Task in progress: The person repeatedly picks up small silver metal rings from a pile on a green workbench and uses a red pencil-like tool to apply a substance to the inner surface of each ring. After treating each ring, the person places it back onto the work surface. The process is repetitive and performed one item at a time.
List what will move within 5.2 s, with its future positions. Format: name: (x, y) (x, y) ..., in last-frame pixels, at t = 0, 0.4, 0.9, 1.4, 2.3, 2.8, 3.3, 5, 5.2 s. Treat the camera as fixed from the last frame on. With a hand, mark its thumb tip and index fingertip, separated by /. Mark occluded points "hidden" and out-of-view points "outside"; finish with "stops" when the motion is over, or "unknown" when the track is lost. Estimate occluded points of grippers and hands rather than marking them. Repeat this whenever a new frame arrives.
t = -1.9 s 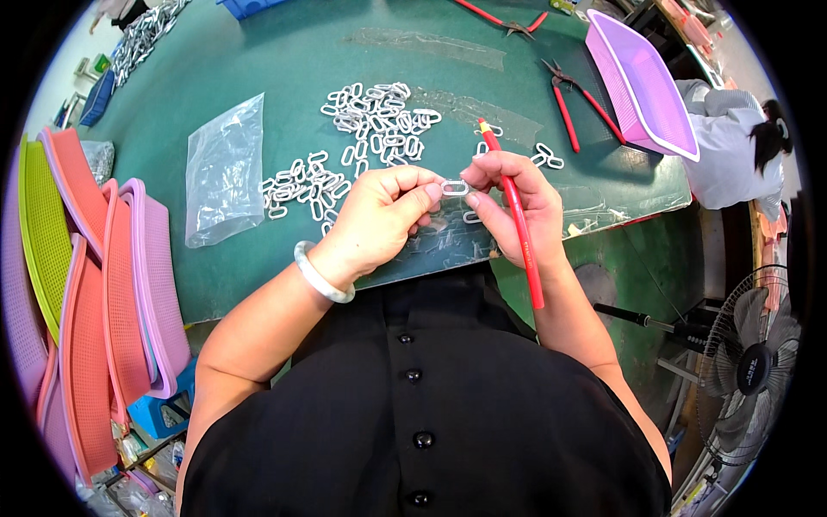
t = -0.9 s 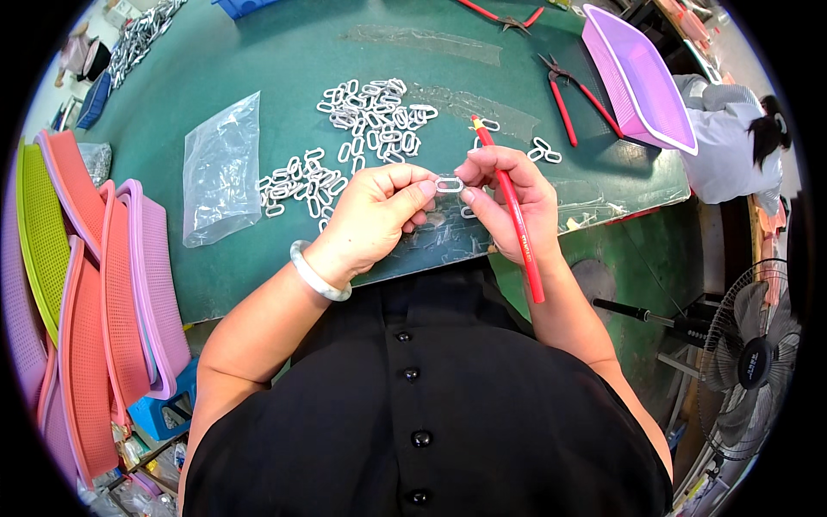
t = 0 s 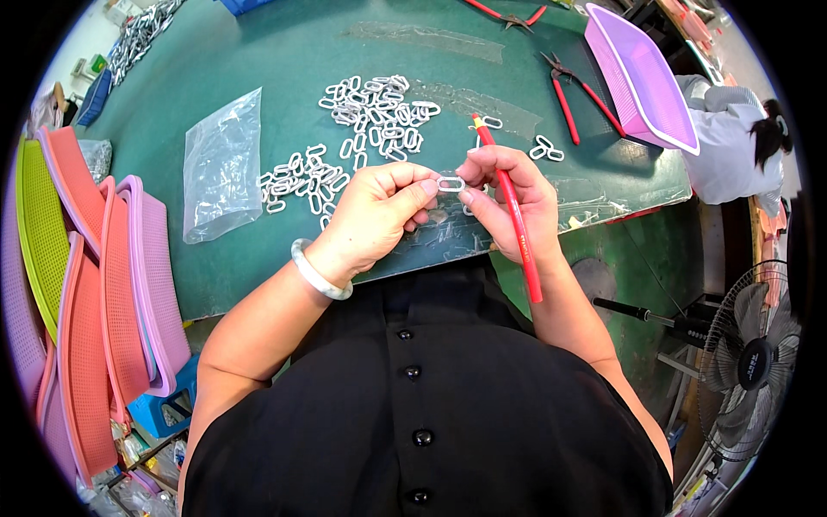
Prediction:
red pencil: (513, 207) (510, 207) (505, 209) (496, 216) (488, 224) stops
silver oval metal ring: (450, 184) (448, 183) (445, 182) (442, 186) (427, 201) stops
left hand: (435, 182)/(445, 187) (438, 191)/(447, 187) (440, 190)/(445, 186) (434, 187)/(443, 190) (420, 200)/(430, 205) stops
right hand: (465, 195)/(472, 156) (464, 195)/(471, 156) (457, 198)/(464, 160) (450, 205)/(457, 169) (438, 218)/(442, 181) unknown

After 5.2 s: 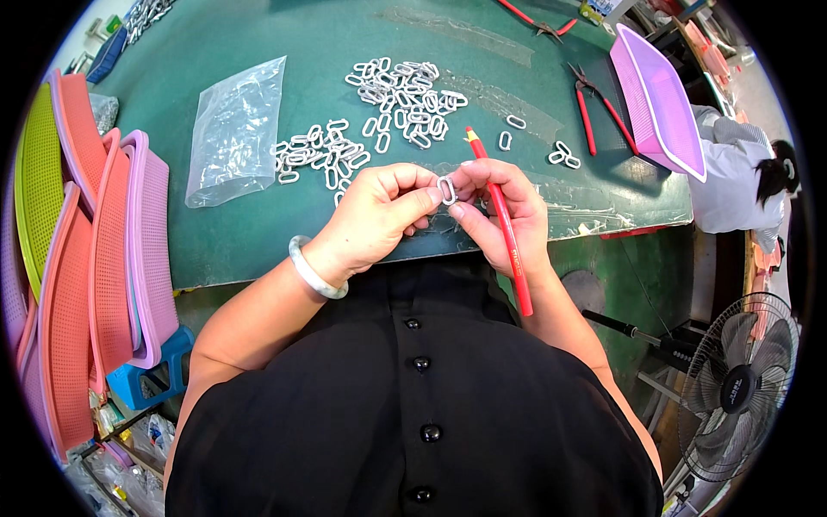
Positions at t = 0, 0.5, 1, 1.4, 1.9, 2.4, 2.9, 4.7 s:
red pencil: (505, 220) (505, 220) (505, 221) (508, 219) (510, 218) (514, 217) hidden (535, 205)

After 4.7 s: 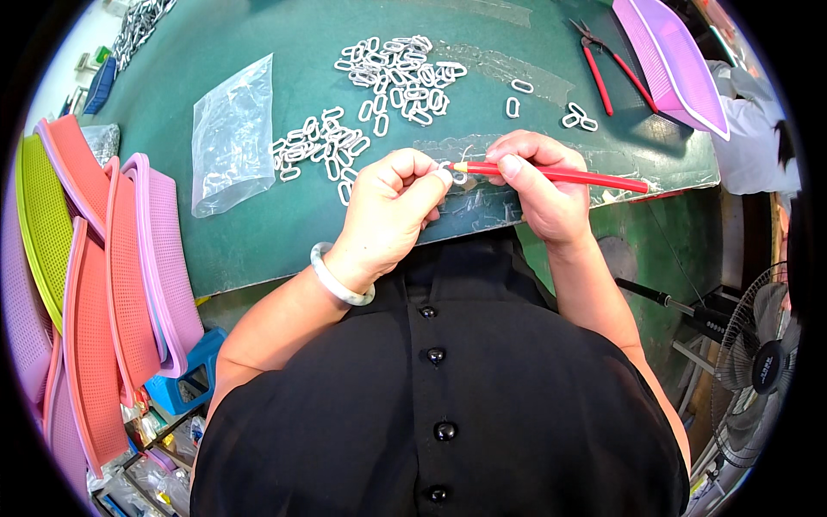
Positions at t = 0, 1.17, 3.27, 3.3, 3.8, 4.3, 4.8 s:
red pencil: (550, 174) (554, 165) (605, 146) (597, 147) (517, 133) (494, 180) (483, 204)
silver oval metal ring: (454, 173) (453, 169) (500, 184) stops
silver oval metal ring: (513, 107) (513, 107) (513, 107) (513, 107) (511, 110) (461, 149) (438, 170)
left hand: (448, 173)/(447, 183) (449, 173)/(446, 181) (497, 185)/(485, 181) (497, 184)/(484, 180) (481, 156)/(472, 158) (453, 147)/(464, 154) (431, 171)/(442, 173)
right hand: (506, 161)/(495, 158) (519, 149)/(504, 143) (553, 121)/(554, 95) (547, 123)/(548, 94) (524, 119)/(518, 88) (481, 166)/(480, 119) (458, 184)/(460, 141)

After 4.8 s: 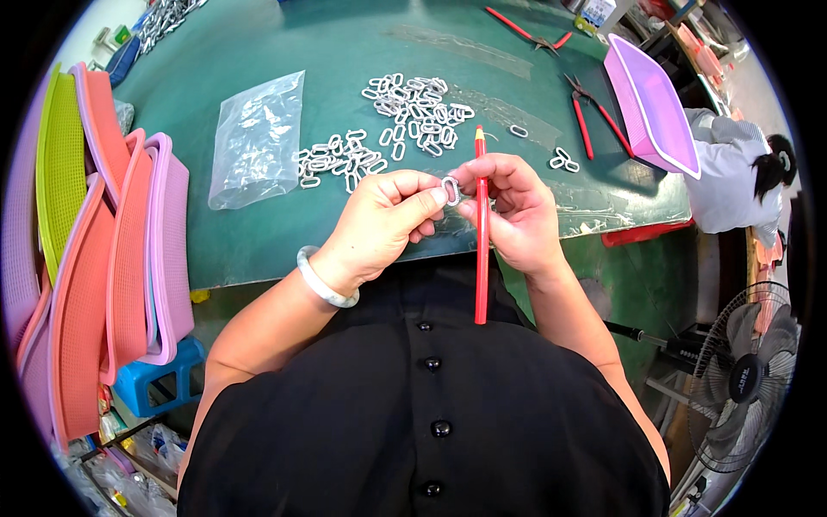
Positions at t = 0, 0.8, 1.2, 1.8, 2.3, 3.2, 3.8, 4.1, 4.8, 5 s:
red pencil: (483, 224) (477, 233) (472, 230) (469, 228) (470, 227) (561, 186) (535, 154) (536, 173) (495, 211) (491, 215)
silver oval metal ring: (450, 191) (438, 197) (438, 198) (441, 201) (443, 199) (462, 193) (488, 188) (487, 188) hidden hidden
silver oval metal ring: (518, 131) (518, 131) (518, 131) (518, 131) (518, 131) (518, 131) (515, 132) (495, 141) (433, 180) (431, 186)
left hand: (444, 191)/(452, 195) (430, 196)/(440, 200) (430, 197)/(439, 204) (433, 199)/(444, 205) (427, 200)/(443, 204) (460, 195)/(462, 201) (481, 189)/(476, 182) (477, 166)/(483, 162) (430, 186)/(439, 194) (427, 191)/(438, 199)
right hand: (463, 206)/(470, 170) (456, 214)/(461, 177) (456, 215)/(460, 176) (456, 214)/(457, 178) (457, 212)/(459, 176) (523, 151)/(523, 142) (528, 138)/(524, 120) (511, 152)/(514, 125) (448, 197)/(454, 161) (445, 202)/(448, 169)

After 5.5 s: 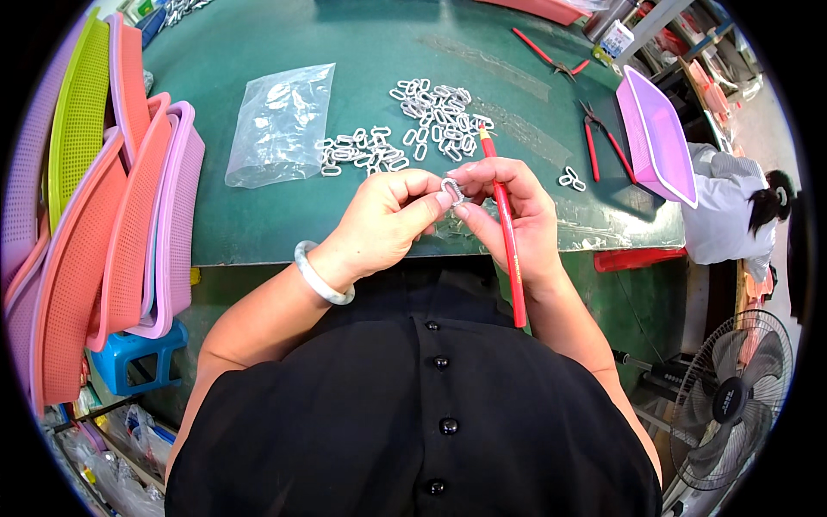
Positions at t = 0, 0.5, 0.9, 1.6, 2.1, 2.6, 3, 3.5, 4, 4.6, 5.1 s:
red pencil: (507, 224) (506, 226) (506, 225) (505, 227) (506, 227) (501, 230) (517, 212) (525, 205) (507, 218) (479, 217) (475, 215)
silver oval metal ring: (452, 191) (450, 194) (451, 193) (451, 196) (453, 198) (466, 200) (513, 189) hidden hidden hidden hidden
silver oval metal ring: hidden hidden hidden hidden hidden hidden hidden hidden (408, 167) (438, 191) (436, 184)
left hand: (450, 194)/(456, 208) (448, 197)/(454, 208) (447, 197)/(455, 206) (449, 198)/(457, 211) (449, 200)/(457, 212) (446, 212)/(449, 216) (392, 173)/(393, 164) (377, 160)/(379, 153) (404, 167)/(397, 169) (421, 172)/(427, 184) (416, 188)/(430, 189)
right hand: (463, 207)/(469, 175) (462, 208)/(467, 178) (461, 214)/(467, 176) (463, 216)/(466, 178) (463, 218)/(467, 179) (473, 218)/(476, 187) (516, 202)/(518, 178) (522, 192)/(530, 168) (500, 204)/(503, 179) (454, 201)/(457, 169) (449, 197)/(458, 167)

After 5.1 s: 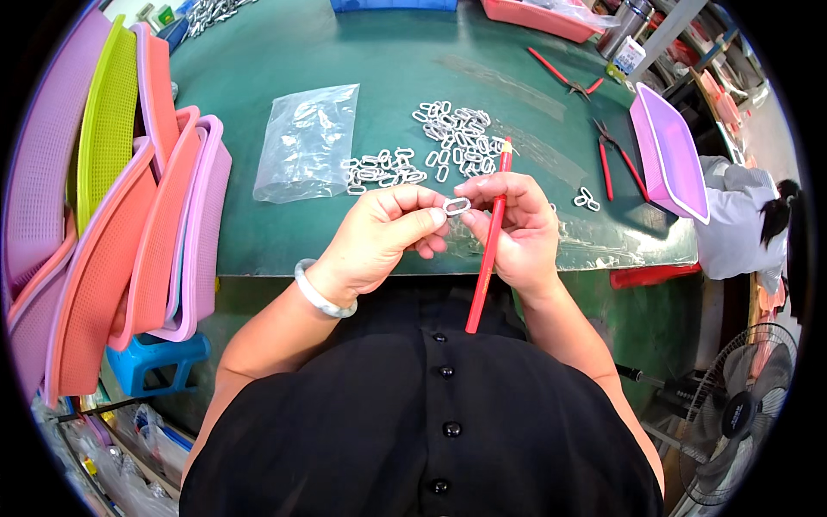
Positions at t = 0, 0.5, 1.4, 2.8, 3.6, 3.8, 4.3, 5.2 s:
red pencil: (492, 235) (488, 233) (483, 236) (482, 238) (481, 240) (481, 240) (484, 241) (476, 238)
right hand: (468, 218)/(477, 190) (462, 218)/(472, 188) (459, 223)/(466, 192) (457, 224)/(463, 194) stops

